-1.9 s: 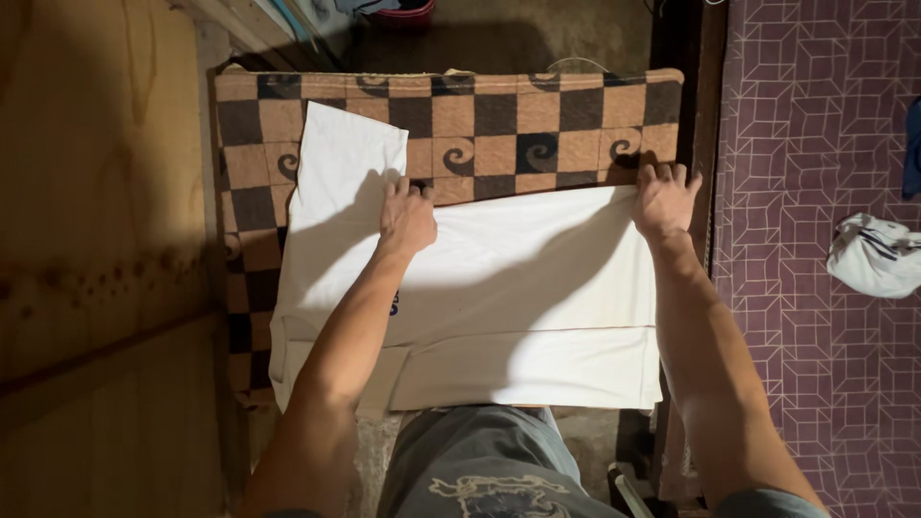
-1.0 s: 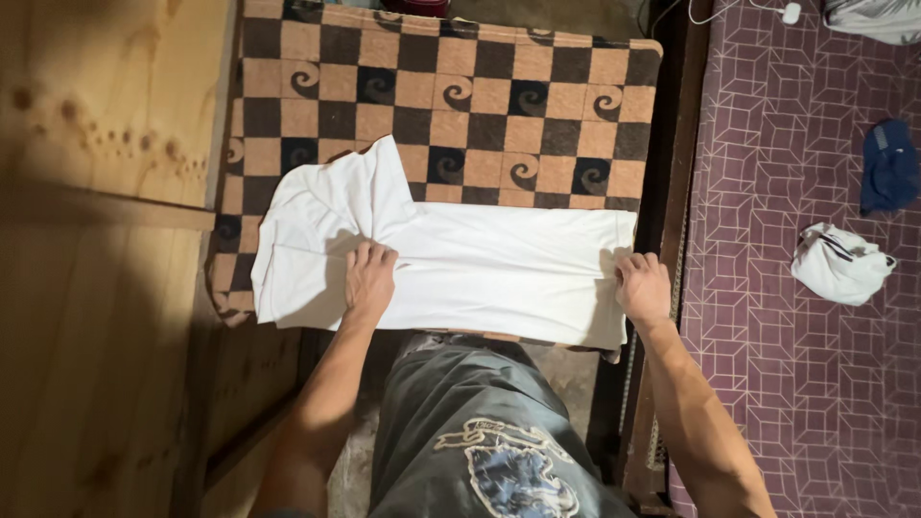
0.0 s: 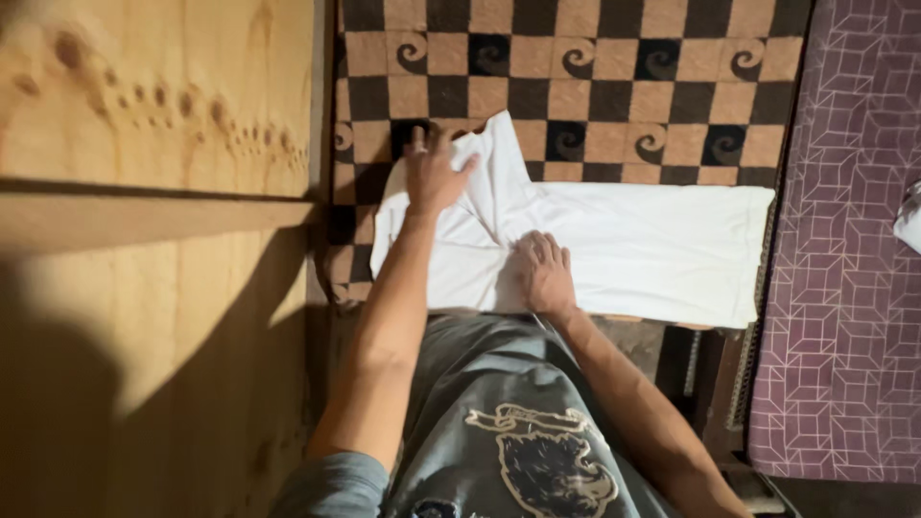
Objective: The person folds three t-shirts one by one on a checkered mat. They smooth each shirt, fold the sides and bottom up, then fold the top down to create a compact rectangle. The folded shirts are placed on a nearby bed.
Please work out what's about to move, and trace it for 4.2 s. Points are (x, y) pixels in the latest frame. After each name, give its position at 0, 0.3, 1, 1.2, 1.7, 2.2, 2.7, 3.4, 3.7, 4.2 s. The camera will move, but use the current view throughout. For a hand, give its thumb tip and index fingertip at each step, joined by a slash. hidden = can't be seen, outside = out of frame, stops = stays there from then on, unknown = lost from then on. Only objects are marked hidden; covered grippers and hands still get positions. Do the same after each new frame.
white t-shirt with red logo: (568, 245) (571, 239) (582, 249) (586, 254) (577, 253) stops
left hand: (478, 158)/(448, 127) (485, 169)/(465, 168) (411, 221)/(402, 220) (424, 183)/(415, 187) (427, 232)/(413, 236) (432, 248)/(427, 247) (411, 193)/(397, 194) (392, 175)/(387, 179) (436, 232)/(417, 249) (424, 245)/(427, 235)
right hand: (528, 281)/(527, 243) (530, 265)/(530, 238) (529, 271)/(531, 241) (529, 273)/(531, 245) (506, 233)/(514, 228) (518, 233)/(516, 230) (514, 232)/(515, 231) (513, 235)/(517, 231) (514, 226)/(511, 235) (514, 242)/(509, 235)

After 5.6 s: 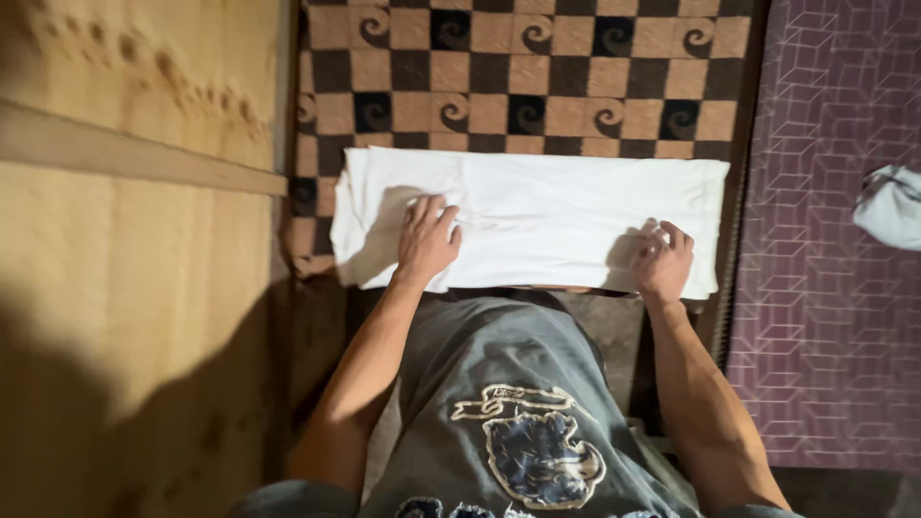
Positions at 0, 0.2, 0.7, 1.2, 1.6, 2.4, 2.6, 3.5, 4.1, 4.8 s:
white t-shirt with red logo: (530, 222) (511, 211) (497, 193) (504, 190) (500, 206) (470, 200) (466, 200) (453, 194) (458, 200) (447, 201)
left hand: (458, 229)/(454, 211) (481, 225)/(473, 208) (452, 199)/(451, 193) (444, 237)/(435, 221) (395, 232)/(381, 220) (479, 246)/(463, 250) (481, 249)/(463, 246) (449, 212)/(434, 208) (496, 137)/(489, 131) (572, 149)/(570, 135)
right hand: (645, 250)/(647, 234) (666, 248)/(662, 233) (654, 221)/(651, 208) (657, 198)/(681, 199) (644, 200)/(657, 194) (560, 265)/(569, 249) (567, 263)/(586, 253) (563, 249)/(568, 254) (569, 257)/(573, 260) (561, 263)/(567, 271)

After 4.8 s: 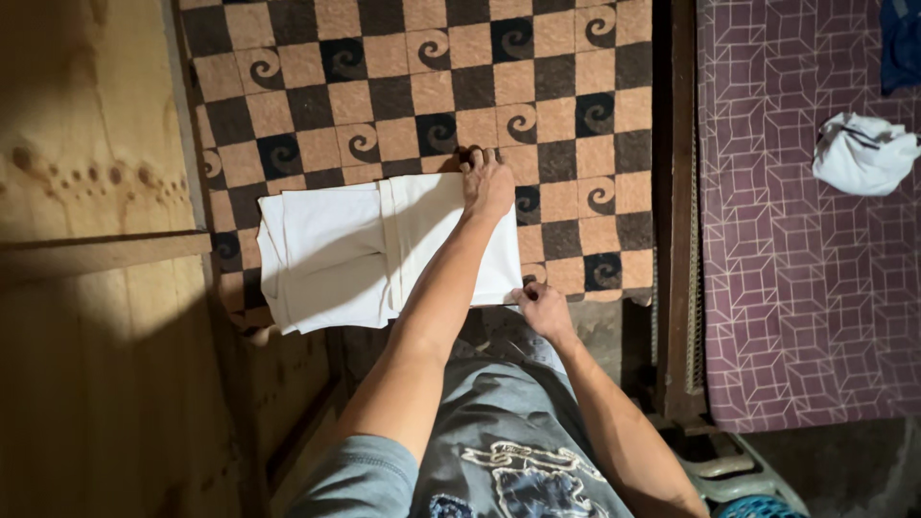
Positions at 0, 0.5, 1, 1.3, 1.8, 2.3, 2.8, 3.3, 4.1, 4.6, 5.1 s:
white t-shirt with red logo: (391, 248) (382, 250) (376, 258) (319, 271) (324, 270) (343, 269) (493, 192) (559, 223) (574, 220) (551, 241) (558, 372)
left hand: (506, 176)/(503, 161) (490, 235)/(478, 212) (494, 296)/(469, 274) (398, 304)/(387, 292) (307, 316)/(292, 317) (304, 274)/(270, 255) (439, 163)/(449, 149) (460, 264)/(458, 249) (515, 163)/(506, 154) (499, 250)/(483, 246) (503, 343)/(521, 312)
right hand: (515, 290)/(524, 295) (527, 269)/(527, 265) (484, 231)/(485, 216) (368, 250)/(365, 238) (401, 267)/(423, 247) (405, 261)/(406, 255) (554, 219)/(540, 190) (566, 294)/(567, 271) (611, 228)/(616, 234) (574, 265)/(581, 278) (557, 398)/(556, 380)

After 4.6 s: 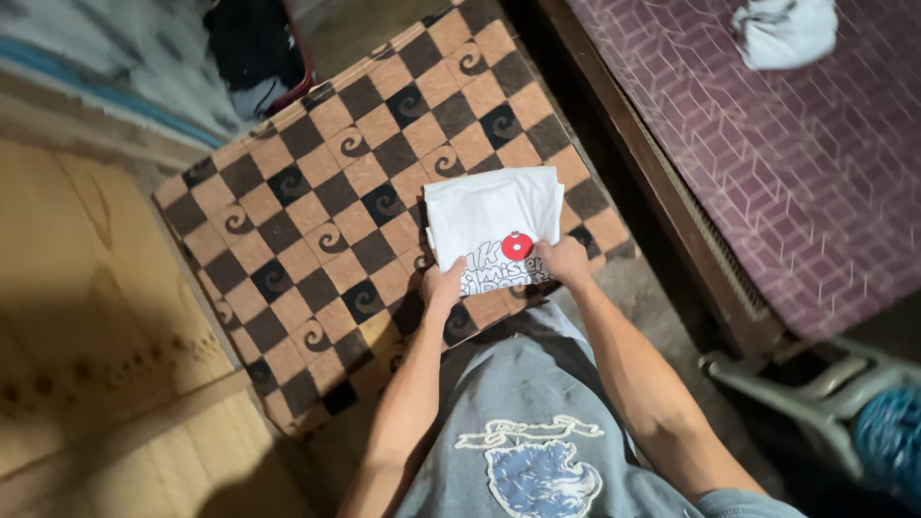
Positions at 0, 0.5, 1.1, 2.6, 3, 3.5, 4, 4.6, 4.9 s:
white t-shirt with red logo: (494, 230) (553, 335) (753, 328) (831, 151) (880, 47) stops
left hand: (463, 261)/(455, 266) (501, 336)/(507, 303) (662, 314)/(671, 278) (756, 176)/(745, 177) (800, 126)/(764, 130) (759, 260)/(738, 262) (772, 302)/(752, 286) outside outside
right hand: (538, 240)/(555, 248) (584, 364)/(579, 348) (757, 356)/(749, 337) (840, 145)/(829, 144) outside (850, 240)/(839, 239) (817, 319)/(808, 310) outside outside

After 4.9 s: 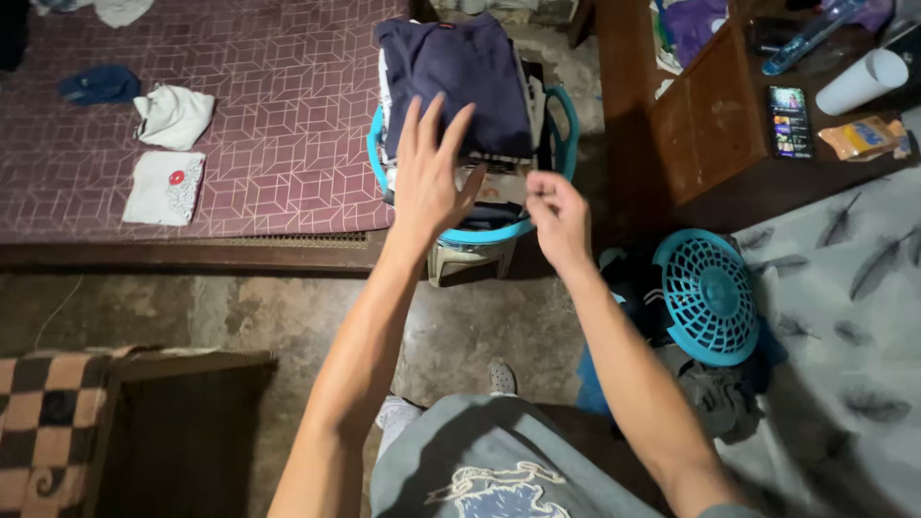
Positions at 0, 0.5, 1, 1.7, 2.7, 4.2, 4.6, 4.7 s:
navy t-shirt with white print: (458, 86) (541, 45) (493, 257) outside outside outside outside outside
left hand: (477, 168)/(464, 109) (526, 80)/(519, 69) (462, 330)/(455, 304) outside outside outside outside outside
right hand: (529, 196)/(529, 180) (579, 134)/(557, 128) (505, 208)/(473, 219) outside (146, 516)/outside (176, 393)/(177, 373) (196, 401)/(179, 379) (210, 398)/(198, 378)

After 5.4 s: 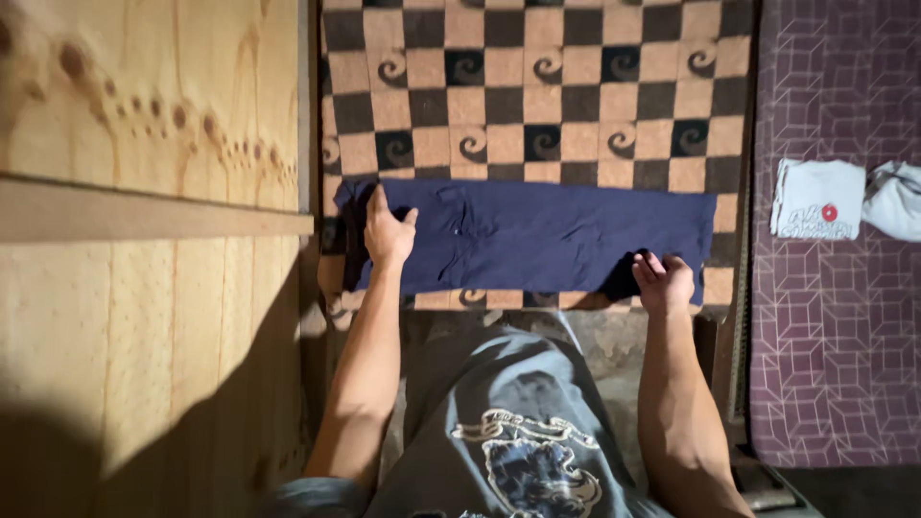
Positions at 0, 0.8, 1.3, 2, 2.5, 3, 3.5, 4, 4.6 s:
navy t-shirt with white print: (525, 237) (525, 167) (528, 125) (526, 180) (523, 159) (519, 175) (517, 185) (531, 182) (536, 181)
left hand: (412, 211)/(376, 188) (369, 54)/(398, 71) (445, 190)/(422, 159) (419, 294)/(411, 304) (386, 266)/(367, 269) (358, 271)/(347, 279) (390, 311)/(384, 309) (367, 279)/(375, 272) (393, 197)/(390, 200)
right hand: (670, 257)/(661, 255) (725, 103)/(702, 105) (638, 189)/(646, 163) (663, 302)/(664, 294) (664, 266)/(678, 276) (692, 287)/(701, 290) (695, 300)/(692, 305) (727, 256)/(725, 267) (729, 213)/(709, 212)

